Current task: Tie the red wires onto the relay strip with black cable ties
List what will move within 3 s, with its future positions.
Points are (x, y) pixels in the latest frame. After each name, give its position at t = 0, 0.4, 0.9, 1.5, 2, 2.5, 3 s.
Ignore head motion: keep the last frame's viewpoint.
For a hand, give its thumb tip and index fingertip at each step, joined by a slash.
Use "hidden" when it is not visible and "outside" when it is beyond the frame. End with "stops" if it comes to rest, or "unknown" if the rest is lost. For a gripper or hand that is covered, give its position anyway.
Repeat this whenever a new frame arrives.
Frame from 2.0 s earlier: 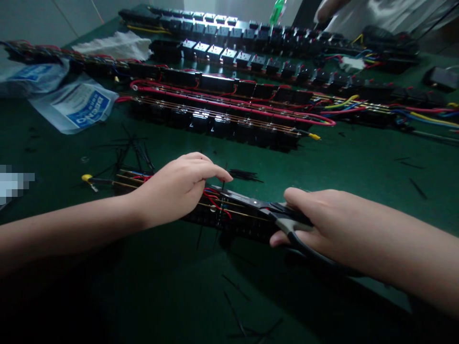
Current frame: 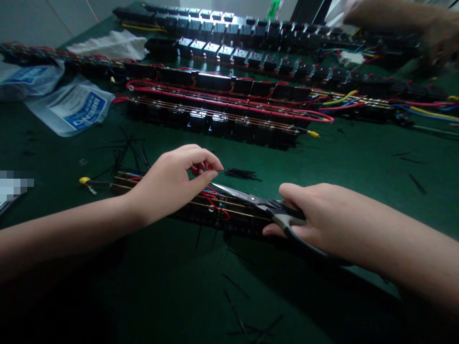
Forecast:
grey-handled scissors: (271, 207) (271, 207) (278, 198) (249, 189) (235, 195) (232, 197) (228, 196)
left hand: (215, 172)/(219, 170) (213, 170)/(226, 158) (207, 165)/(204, 168) stops
right hand: (266, 225)/(286, 217) (266, 226)/(286, 216) (277, 221)/(296, 206) (233, 209)/(257, 199) (220, 215)/(246, 201) (218, 223)/(241, 200) (213, 224)/(238, 198)

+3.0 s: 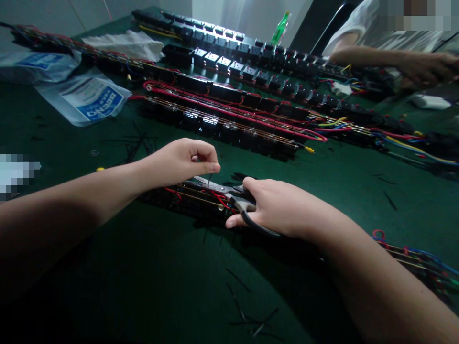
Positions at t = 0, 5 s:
grey-handled scissors: (235, 198) (305, 252)
black relay strip with red wire loops: (257, 230) (276, 225)
left hand: (221, 167)/(214, 172) (226, 203)/(229, 197)
right hand: (223, 222)/(242, 200) (303, 283)/(320, 292)

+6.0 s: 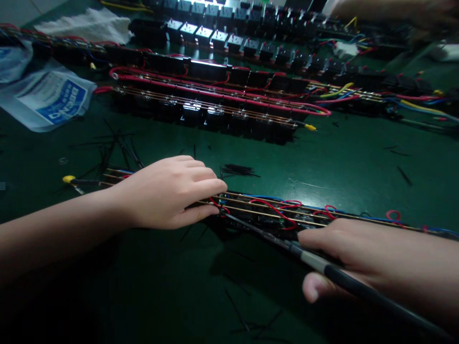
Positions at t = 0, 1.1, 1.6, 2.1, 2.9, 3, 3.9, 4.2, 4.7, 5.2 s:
grey-handled scissors: (298, 251) (289, 259) (287, 260) (294, 216) (303, 165) (297, 167) stops
black relay strip with red wire loops: (276, 218) (275, 217) (276, 218) (280, 218) (277, 218) (268, 217) (259, 210) stops
left hand: (216, 208)/(220, 194) (213, 219)/(219, 192) (211, 218)/(221, 189) (212, 217)/(229, 190) (224, 223)/(222, 209) (233, 197)/(227, 189) outside outside outside outside
right hand: (289, 287)/(310, 281) (267, 289)/(294, 286) (265, 280)/(295, 285) unknown

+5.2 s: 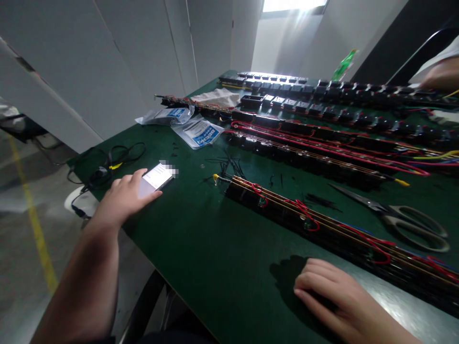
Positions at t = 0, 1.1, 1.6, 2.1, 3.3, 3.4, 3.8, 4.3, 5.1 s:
smartphone: (153, 182) (156, 179) (160, 178) (158, 181) (148, 191) (149, 192) (154, 187) stops
left hand: (160, 188)/(144, 169) (166, 187)/(149, 157) (169, 187)/(155, 157) (168, 189)/(155, 162) (138, 198)/(136, 178) (140, 198)/(137, 179) (165, 187)/(161, 169) (167, 186)/(162, 169) (165, 186)/(158, 169)

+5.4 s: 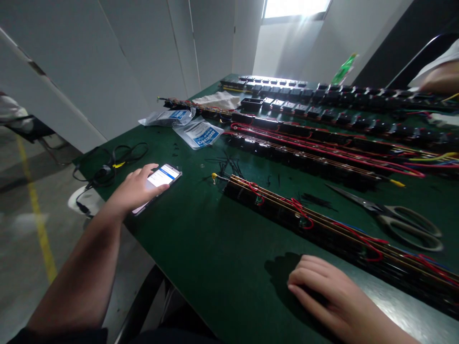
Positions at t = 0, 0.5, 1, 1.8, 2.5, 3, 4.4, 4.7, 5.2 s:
black relay strip with red wire loops: (343, 239) (343, 239) (343, 239) (343, 239) (343, 239) (343, 239) (334, 236) stops
left hand: (166, 184)/(158, 166) (155, 197)/(152, 184) (156, 196)/(146, 173) (153, 197)/(139, 176) (184, 209)/(176, 196) (319, 287)/(291, 268) (291, 219)/(296, 205) stops
right hand: (292, 284)/(292, 295) (291, 283)/(292, 295) (291, 283)/(291, 295) (286, 280)/(287, 288) (291, 283)/(293, 294) (302, 283)/(299, 295) (343, 245)/(341, 226) stops

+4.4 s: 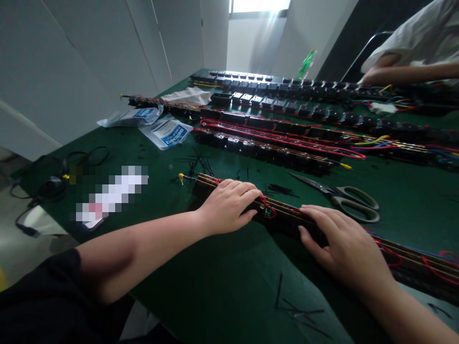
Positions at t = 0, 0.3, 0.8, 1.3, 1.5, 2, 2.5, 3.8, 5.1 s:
black relay strip with red wire loops: (298, 219) (297, 219) (297, 218) (297, 218) (297, 219) (297, 219) (296, 219) (294, 223) (316, 232)
right hand: (301, 228)/(299, 210) (301, 229)/(298, 212) (301, 228)/(298, 212) (301, 227)/(300, 211) (301, 227)/(299, 211) (301, 226)/(299, 212) (301, 227)/(299, 212) (298, 231)/(292, 211) (324, 228)/(317, 223)

